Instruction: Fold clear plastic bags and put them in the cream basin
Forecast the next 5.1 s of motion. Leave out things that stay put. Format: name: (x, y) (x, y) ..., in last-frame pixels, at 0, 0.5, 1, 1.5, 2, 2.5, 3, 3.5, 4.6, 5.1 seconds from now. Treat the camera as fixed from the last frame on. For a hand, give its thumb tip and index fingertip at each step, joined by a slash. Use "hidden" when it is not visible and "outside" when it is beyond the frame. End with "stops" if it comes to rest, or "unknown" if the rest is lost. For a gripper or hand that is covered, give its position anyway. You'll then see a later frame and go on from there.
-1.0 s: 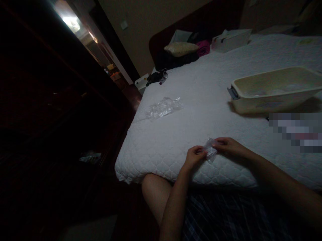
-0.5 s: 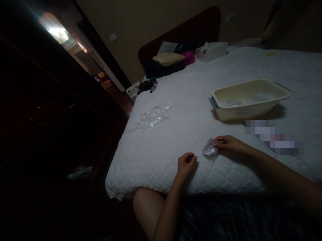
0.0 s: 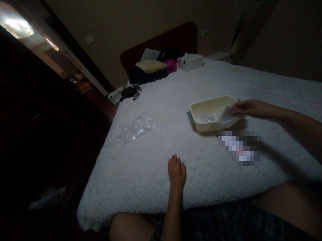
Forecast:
small folded clear plastic bag: (227, 115) (228, 109) (224, 117) (221, 117) (219, 119) (220, 118) (225, 115) (225, 115) hidden hidden
left hand: (181, 164)/(181, 158) (180, 164)/(180, 159) (180, 164)/(180, 159) (180, 164)/(180, 159) (180, 164)/(180, 159) (180, 164)/(181, 159) (181, 163)/(181, 159) (172, 173)/(169, 166) (144, 135)/(144, 129) (143, 132)/(145, 130)
right hand: (229, 113)/(229, 114) (227, 106)/(229, 107) (228, 109)/(221, 108) (224, 120)/(222, 117) (222, 123)/(221, 120) (223, 117)/(223, 118) (196, 135)/(193, 135) (184, 164)/(182, 158) stops

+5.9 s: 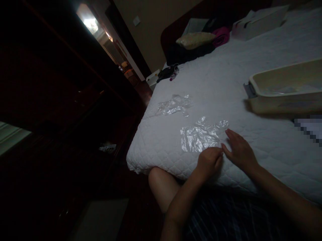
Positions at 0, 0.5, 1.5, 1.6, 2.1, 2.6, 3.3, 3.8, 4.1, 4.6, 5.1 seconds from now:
thin clear plastic bag: (203, 136) (206, 140) (209, 135) (207, 141) (208, 147) (211, 161) (209, 163) (211, 151) (214, 147) (216, 144) (215, 148)
left hand: (221, 157)/(223, 152) (224, 166)/(222, 154) (192, 148)/(199, 142) (192, 145)/(198, 142) (190, 143)/(194, 139) (192, 145)/(199, 143) (193, 146)/(200, 144) (199, 153)/(204, 149) (198, 152)/(202, 150) (194, 149)/(198, 144) (197, 146)/(193, 142)
right hand: (223, 145)/(224, 132) (223, 150)/(216, 146) (223, 134)/(226, 136) (220, 140)/(224, 141) (222, 146)/(230, 144) (214, 136)/(219, 125) (209, 147)/(204, 140) (215, 131)/(215, 130) (218, 127)/(221, 125) (220, 120)/(220, 121) (209, 124)/(211, 125)

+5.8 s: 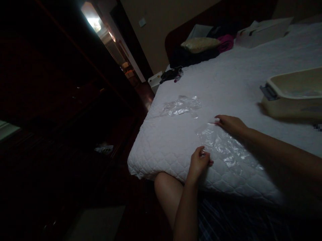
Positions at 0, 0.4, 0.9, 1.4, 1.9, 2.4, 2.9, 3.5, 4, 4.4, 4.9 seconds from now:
left hand: (210, 152)/(206, 147) (199, 149)/(199, 151) (211, 150)/(208, 141) (211, 150)/(208, 142) (211, 150)/(208, 142) (211, 151)/(208, 142) (209, 153)/(207, 142) (209, 156)/(205, 145) (200, 154)/(206, 147) (204, 157)/(208, 155) (203, 157)/(207, 155)
right hand: (216, 123)/(215, 118) (215, 125)/(214, 121) (222, 122)/(219, 118) (239, 147)/(233, 142) (260, 148)/(248, 144) (267, 144)/(256, 139) (245, 150)/(241, 138) (258, 138)/(255, 131) (219, 171)/(208, 167) stops

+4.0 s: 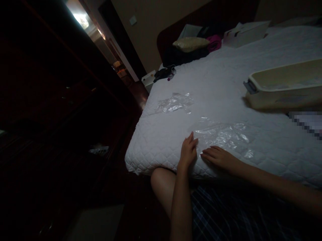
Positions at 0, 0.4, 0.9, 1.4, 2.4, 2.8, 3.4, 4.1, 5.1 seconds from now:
thin clear plastic bag: (221, 137) (221, 137) (219, 136) (218, 135) (216, 134) stops
left hand: (194, 146)/(199, 139) (198, 148)/(201, 146) (197, 148)/(200, 146) (197, 148)/(198, 143) (198, 144)/(199, 138) (202, 147)/(204, 145) (202, 147)/(203, 145) (206, 148)/(206, 145) (208, 147)/(209, 145)
right hand: (211, 159)/(201, 157) (211, 157)/(204, 157) (209, 158)/(202, 157) (208, 150)/(203, 150) (208, 135)/(205, 132) (209, 134)/(206, 130) (211, 134)/(211, 136) (223, 145)/(219, 144) (228, 156)/(219, 151)

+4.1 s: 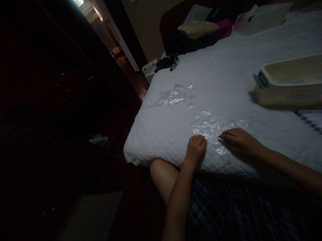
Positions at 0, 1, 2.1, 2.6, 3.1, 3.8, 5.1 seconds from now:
left hand: (206, 143)/(206, 140) (208, 142)/(209, 140) (210, 144)/(211, 143) (216, 147)/(219, 144) (217, 147)/(221, 143) (217, 148)/(221, 143) (223, 151)/(225, 148)
right hand: (224, 141)/(219, 139) (228, 152)/(219, 147) (222, 133)/(220, 130) (224, 135)/(221, 131) (227, 136)/(223, 134) (238, 138)/(233, 134) (236, 142)/(229, 137)

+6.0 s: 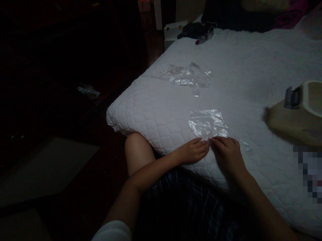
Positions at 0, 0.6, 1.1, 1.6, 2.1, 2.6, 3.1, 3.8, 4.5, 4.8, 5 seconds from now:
thin clear plastic bag: (209, 127) (209, 128) (209, 130) (210, 130) (210, 131) (211, 130) (214, 130) stops
right hand: (213, 145)/(209, 140) (223, 145)/(219, 138) (231, 155)/(228, 149) (233, 159)/(228, 151) (231, 158)/(226, 152) (230, 160)/(223, 151) (224, 149)/(226, 144) (222, 148)/(220, 144) (221, 149)/(219, 143) (222, 150)/(219, 144) (228, 151)/(225, 144)

